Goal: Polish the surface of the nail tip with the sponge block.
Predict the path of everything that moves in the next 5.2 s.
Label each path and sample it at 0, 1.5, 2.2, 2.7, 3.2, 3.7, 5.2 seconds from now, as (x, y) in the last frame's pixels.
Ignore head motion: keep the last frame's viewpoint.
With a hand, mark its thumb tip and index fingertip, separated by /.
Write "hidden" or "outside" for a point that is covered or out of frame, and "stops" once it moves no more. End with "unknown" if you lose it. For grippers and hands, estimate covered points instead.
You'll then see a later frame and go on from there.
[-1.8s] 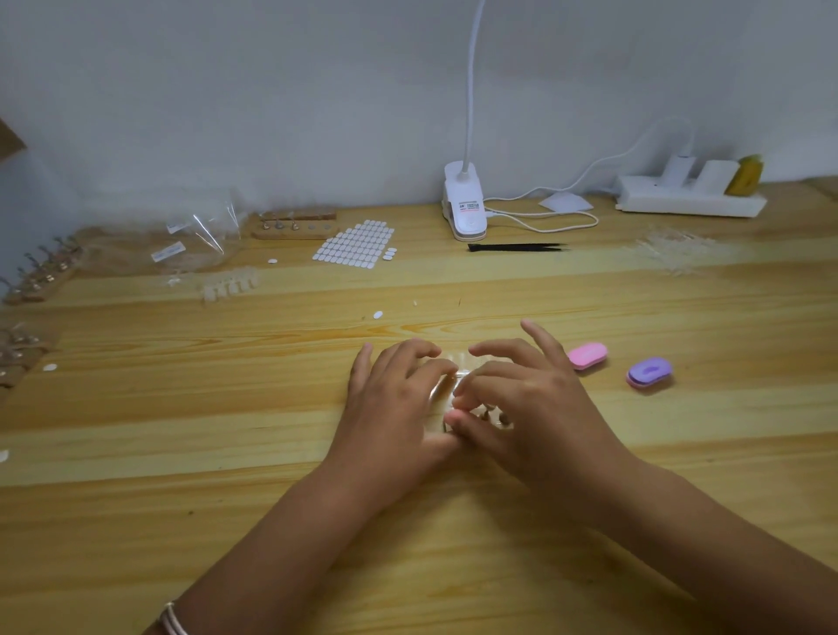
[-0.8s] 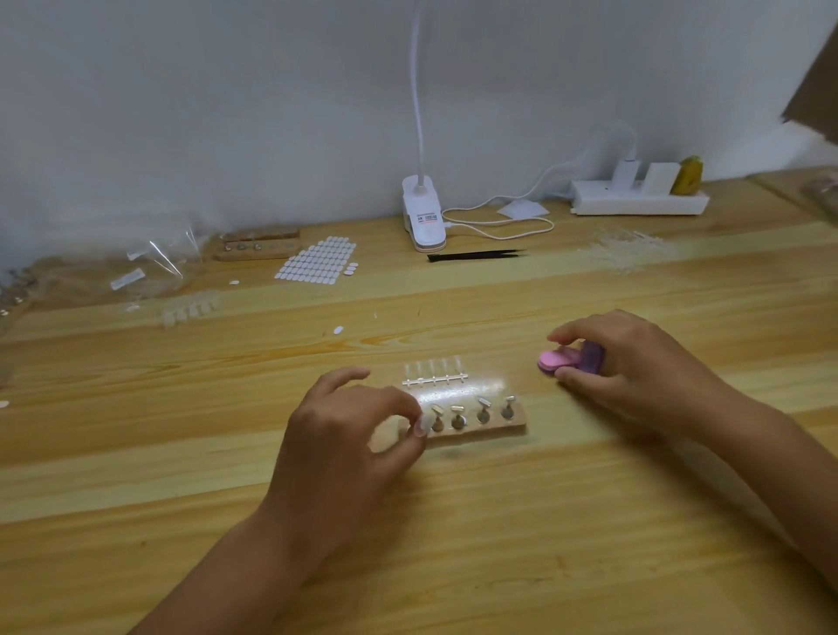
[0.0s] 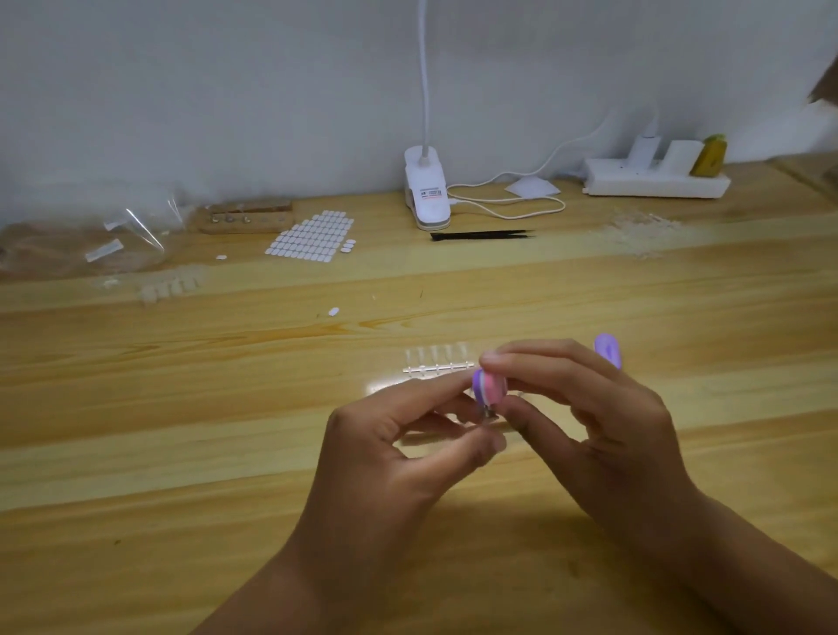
pink-topped sponge buffer block: (490, 388) (498, 364) (479, 393) (470, 393) (475, 383) (475, 386) (500, 363)
metal stand with clear nail tip: (488, 414) (470, 396) (473, 415) (464, 418) (461, 412) (463, 412) (479, 395)
left hand: (498, 432)/(508, 371) (483, 412)/(480, 366) (486, 410)/(490, 376) (480, 436)/(483, 401) (475, 433)/(472, 409) (471, 426)/(481, 384) (478, 404)/(483, 365)
right hand: (494, 396)/(493, 351) (507, 379)/(510, 338) (498, 392)/(489, 358) (497, 393)/(473, 362) (503, 380)/(481, 353) (503, 385)/(479, 361) (511, 377)/(513, 337)

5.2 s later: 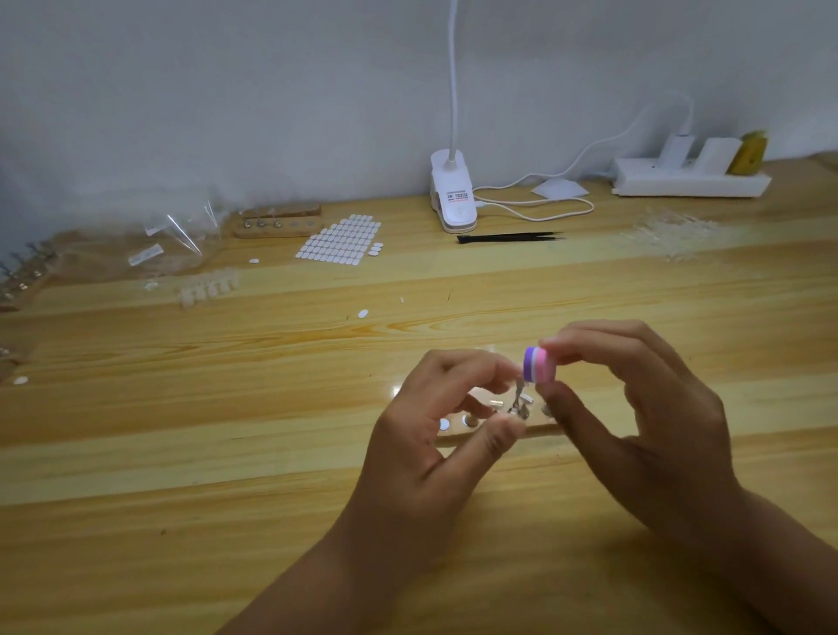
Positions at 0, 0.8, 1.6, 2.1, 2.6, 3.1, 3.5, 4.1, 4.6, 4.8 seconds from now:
pink-topped sponge buffer block: (538, 365) (526, 381) (546, 363) (534, 374) (516, 399) (494, 418) (520, 391) (568, 383) (579, 392) (583, 401)
metal stand with clear nail tip: (517, 397) (508, 401) (493, 385) (495, 385) (493, 384) (500, 384) (496, 391) (497, 390) (518, 413) (525, 430)
left hand: (516, 406)/(520, 367) (517, 403)/(529, 366) (464, 386)/(505, 389) (500, 393)/(510, 388) (504, 403)/(518, 389) (506, 405)/(521, 395) (502, 404)/(517, 394) (498, 397)/(514, 401) (527, 412)/(544, 421) (520, 422)/(537, 428)
right hand: (549, 379)/(552, 339) (538, 389)/(540, 357) (555, 373)/(559, 339) (541, 378)/(534, 352) (537, 393)/(515, 378) (519, 405)/(501, 379) (534, 392)/(516, 367) (556, 402)/(524, 390) (531, 419)/(543, 436) (546, 431)/(555, 447)

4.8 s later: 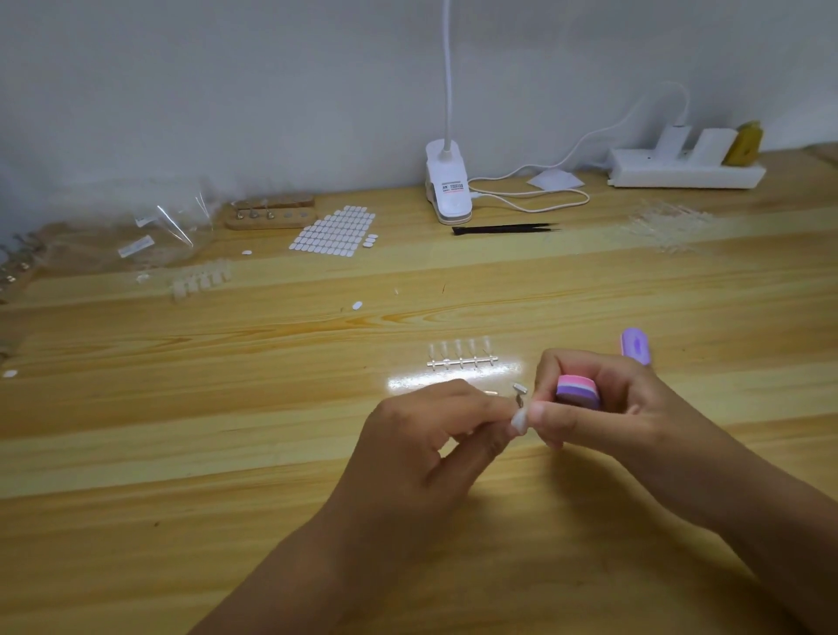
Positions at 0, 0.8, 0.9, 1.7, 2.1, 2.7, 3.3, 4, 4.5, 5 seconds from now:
pink-topped sponge buffer block: (576, 390) (598, 402) (600, 414) (599, 400) (600, 392) (553, 386) (516, 396) (540, 359) (527, 371) (518, 394)
metal stand with clear nail tip: (519, 420) (515, 411) (515, 413) (523, 407) (518, 404) (515, 418) (509, 424) (499, 387) (494, 396) (493, 388)
left hand: (513, 413)/(530, 418) (518, 412)/(529, 419) (522, 416)/(530, 430) (534, 427)/(533, 410) (527, 431)/(520, 368) (525, 441)/(518, 399) (522, 434)/(514, 386) (514, 413)/(504, 374) (508, 420)/(499, 385) (506, 397)/(508, 384)
right hand: (538, 420)/(548, 437) (528, 415)/(513, 400) (528, 416)/(514, 399) (533, 402)/(518, 387) (530, 398)/(518, 382) (552, 402)/(537, 381) (535, 393)/(519, 358) (549, 372)/(543, 334) (538, 382)/(530, 343) (525, 399)/(528, 362)

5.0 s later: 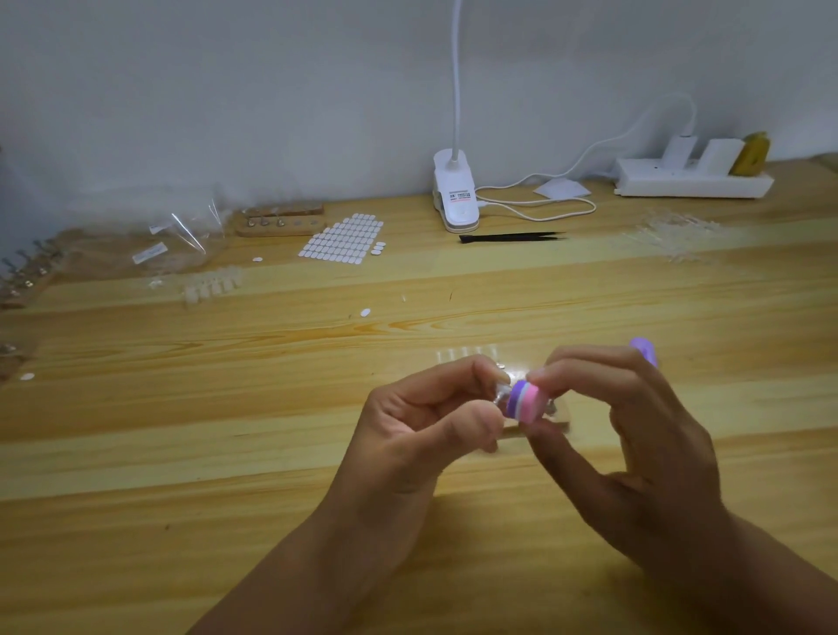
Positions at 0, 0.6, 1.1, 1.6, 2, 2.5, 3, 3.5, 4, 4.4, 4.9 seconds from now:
pink-topped sponge buffer block: (526, 402) (567, 357) (551, 372) (541, 379) (540, 381) (538, 383) (521, 390) (588, 420) (618, 445) (631, 450) (534, 401)
metal stand with clear nail tip: (501, 397) (435, 355) (439, 410) (458, 420) (447, 407) (444, 413) (445, 416) stops
metal stand with clear nail tip: hidden (473, 413) (473, 413) (473, 413) (473, 413) (473, 413) (477, 406) (516, 406) (523, 418) (525, 423) (516, 426)
left hand: (515, 406)/(516, 392) (444, 387)/(446, 342) (454, 405)/(466, 408) (459, 418)/(471, 424) (450, 425)/(454, 406) (462, 430)/(454, 409) (472, 394)/(469, 400) (519, 416)/(512, 407) (535, 434)/(519, 403) (539, 447)/(520, 383) (537, 446)/(517, 387)
right hand: (533, 407)/(536, 371) (570, 374)/(581, 343) (556, 390)/(559, 355) (548, 393)/(548, 362) (546, 393)/(544, 364) (545, 392)/(541, 364) (530, 398)/(522, 379) (595, 438)/(562, 404) (533, 405)/(532, 397) (538, 408)/(532, 397) (544, 409)/(519, 376)

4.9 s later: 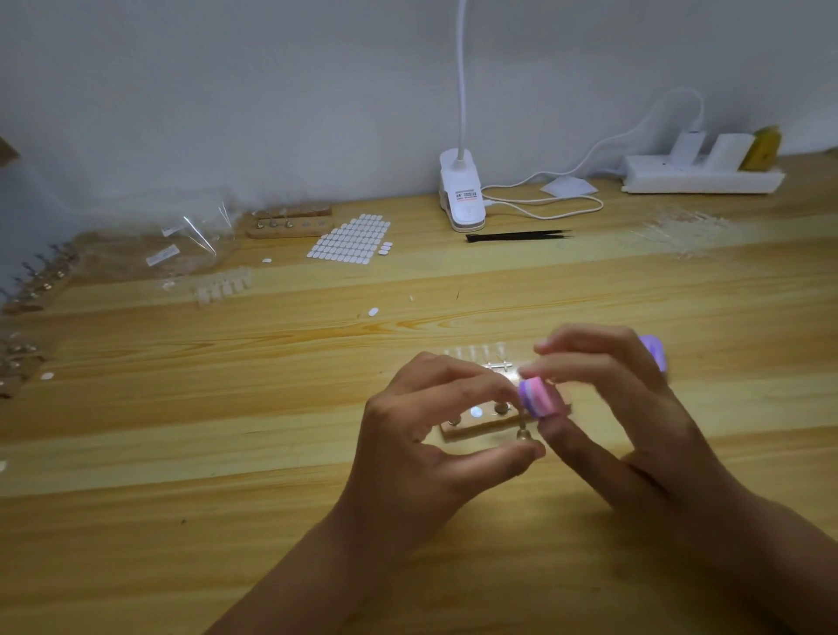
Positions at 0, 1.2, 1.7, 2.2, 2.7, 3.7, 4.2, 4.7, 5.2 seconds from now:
pink-topped sponge buffer block: (541, 398) (516, 402) (527, 392) (538, 371) (553, 376) (536, 386) (538, 384) (553, 359) (545, 370)
metal stand with clear nail tip: (522, 423) (510, 428) (510, 416) (500, 391) (501, 395) (516, 398) (518, 403) (510, 379) (520, 386)
left hand: (544, 442)/(523, 384) (527, 435)/(513, 393) (527, 437)/(515, 399) (515, 407)/(506, 338) (519, 417)/(503, 368) (530, 402)/(536, 370) (532, 405)/(533, 372) (523, 401)/(520, 357) (526, 409)/(520, 362)
right hand: (550, 406)/(526, 374) (540, 397)/(519, 370) (553, 392)/(534, 362) (549, 383)/(541, 344) (556, 397)/(557, 364) (538, 398)/(550, 363) (537, 394)/(542, 360) (554, 375)/(571, 344) (549, 383)/(560, 349)

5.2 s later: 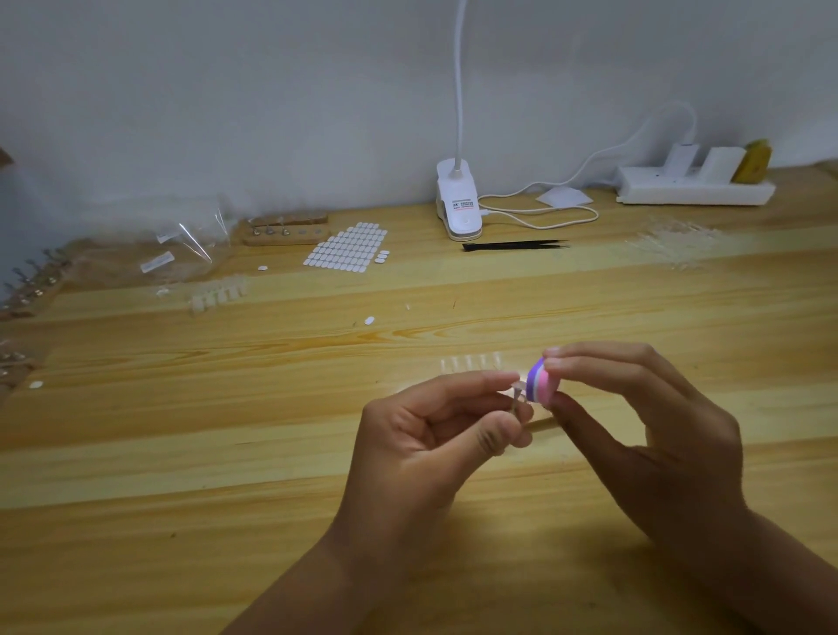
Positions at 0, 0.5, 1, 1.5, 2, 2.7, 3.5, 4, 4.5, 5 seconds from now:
pink-topped sponge buffer block: (542, 382) (542, 386) (531, 397) (557, 376) (519, 418) (527, 406) (516, 416) (530, 398) (522, 410) (508, 426)
metal stand with clear nail tip: (517, 398) (519, 402) (516, 399) (514, 396) (502, 397) (501, 400) (500, 399) (503, 401) (500, 398) (505, 393)
left hand: (523, 422)/(517, 374) (534, 429)/(521, 380) (530, 424)/(524, 381) (493, 407)/(515, 400) (496, 400)/(518, 414) (496, 400)/(516, 413) (500, 402)/(519, 415) (499, 403)/(516, 419) (498, 402)/(519, 418) (502, 403)/(527, 411)
right hand: (547, 395)/(557, 362) (546, 401)/(557, 374) (543, 405)/(550, 373) (562, 390)/(571, 357) (547, 414)/(534, 384) (543, 407)/(540, 381) (533, 420)/(529, 389) (542, 407)/(543, 376) (538, 409)/(531, 386) (530, 418)/(523, 391)

